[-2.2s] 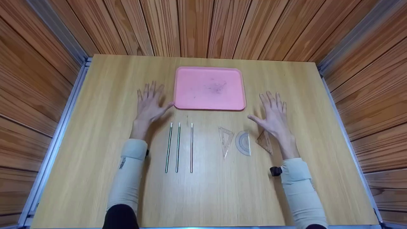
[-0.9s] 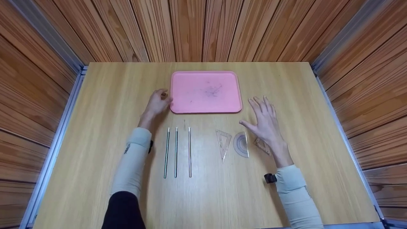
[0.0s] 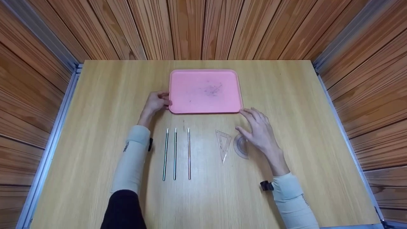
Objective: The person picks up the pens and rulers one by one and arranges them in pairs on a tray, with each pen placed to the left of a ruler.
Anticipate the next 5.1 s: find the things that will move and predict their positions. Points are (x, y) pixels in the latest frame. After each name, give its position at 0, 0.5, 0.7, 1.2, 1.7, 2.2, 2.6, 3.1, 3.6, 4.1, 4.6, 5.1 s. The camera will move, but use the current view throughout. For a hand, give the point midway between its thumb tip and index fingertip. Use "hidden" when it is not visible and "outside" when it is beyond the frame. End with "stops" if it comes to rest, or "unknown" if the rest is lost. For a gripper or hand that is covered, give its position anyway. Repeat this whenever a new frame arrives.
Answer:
green pencil: (165, 155) (165, 155) (165, 155) (165, 155) (165, 155) (166, 155) (167, 155) (165, 156) (165, 154) (166, 147) (179, 123) (184, 99)
right hand: (241, 120) (228, 125) (217, 128) (194, 138) (171, 152) (165, 158) (166, 155) (165, 157) (165, 156) (167, 148) (179, 123) (185, 99)

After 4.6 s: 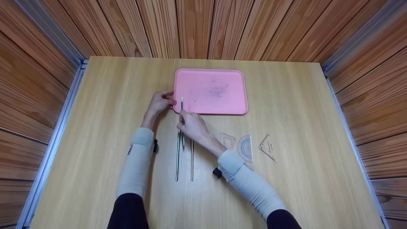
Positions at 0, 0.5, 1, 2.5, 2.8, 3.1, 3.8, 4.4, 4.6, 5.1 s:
green pencil: (183, 123) (189, 99) (186, 91) stops
narrow clear triangular ruler: (227, 142) (227, 142) (227, 142) (227, 142) (227, 142) (227, 142) (227, 142) (227, 142) (225, 147) (225, 151)
right hand: (183, 124) (190, 100) (188, 93) (186, 102) (193, 107) (205, 115) (224, 135) (226, 144) stops

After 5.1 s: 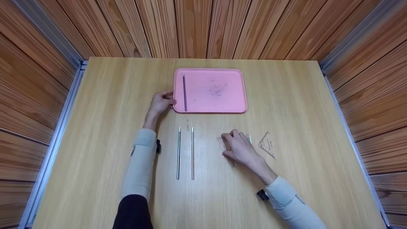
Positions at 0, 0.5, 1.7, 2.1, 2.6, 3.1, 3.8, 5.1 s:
narrow clear triangular ruler: (226, 148) (225, 149) (226, 146) (226, 146) (223, 136) (218, 116) (206, 92) (192, 88)
right hand: (226, 145) (225, 144) (227, 143) (227, 143) (225, 133) (219, 114) (207, 93) (195, 83)

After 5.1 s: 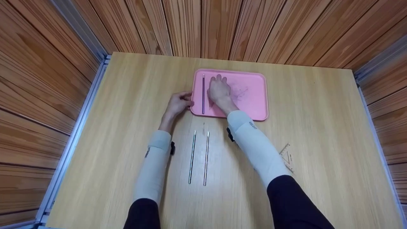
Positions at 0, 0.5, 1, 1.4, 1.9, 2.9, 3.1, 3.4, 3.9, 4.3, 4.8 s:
right hand: (215, 86) (215, 84) (215, 86) (215, 88) (212, 96) (200, 130) (198, 137) (194, 146) (192, 155) stops

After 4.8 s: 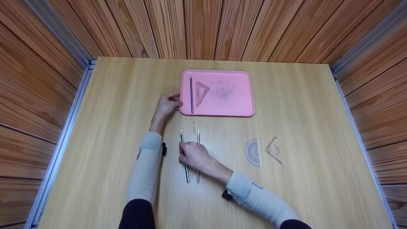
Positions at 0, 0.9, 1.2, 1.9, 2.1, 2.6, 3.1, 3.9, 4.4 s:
green pencil: (184, 156) (188, 143) (195, 131) (211, 104) (214, 99) (216, 94) stops
right hand: (185, 155) (188, 141) (194, 128) (211, 99) (215, 94) (217, 91) (216, 92) (222, 99) (225, 113)

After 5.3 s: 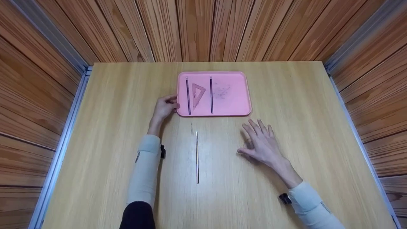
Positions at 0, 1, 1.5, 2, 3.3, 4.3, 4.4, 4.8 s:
clear semicircular protractor: (249, 150) (251, 152) (250, 152) (249, 150) (253, 149) (245, 120) (243, 113) (234, 102)
right hand: (243, 138) (250, 151) (249, 152) (248, 151) (253, 146) (250, 116) (248, 111) (241, 99)

